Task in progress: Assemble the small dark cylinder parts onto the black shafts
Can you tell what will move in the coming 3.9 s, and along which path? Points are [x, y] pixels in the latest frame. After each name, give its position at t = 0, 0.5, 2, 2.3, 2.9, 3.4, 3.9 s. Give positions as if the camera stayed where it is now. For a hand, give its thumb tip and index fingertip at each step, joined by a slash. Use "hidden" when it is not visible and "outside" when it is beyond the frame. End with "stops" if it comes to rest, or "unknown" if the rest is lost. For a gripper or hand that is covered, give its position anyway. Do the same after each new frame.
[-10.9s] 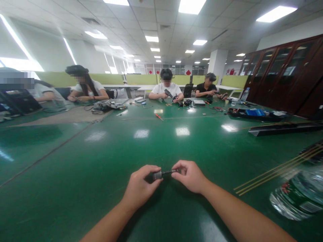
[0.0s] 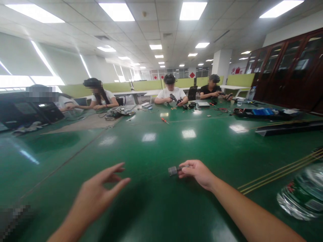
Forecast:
left hand: [128, 182]/[122, 166] [172, 178]/[172, 171] stops
right hand: [181, 170]/[180, 168] [178, 174]/[178, 172] [180, 179]/[182, 176] [180, 178]/[183, 176] [181, 178]/[184, 175] [181, 177]/[184, 174] [182, 175]/[185, 173]

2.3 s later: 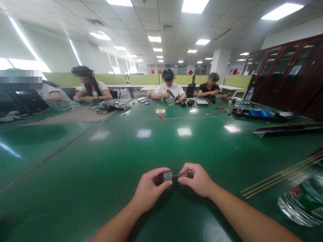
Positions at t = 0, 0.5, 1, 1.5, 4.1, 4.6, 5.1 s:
black shaft with grey cylinder: hidden hidden hidden hidden [54, 235] [90, 198] [109, 178]
right hand: [179, 180]/[182, 178] [179, 180]/[182, 177] [180, 179]/[183, 176] [181, 177]/[184, 174] [181, 197]/[172, 183] [181, 199]/[172, 183] [179, 191]/[173, 177]

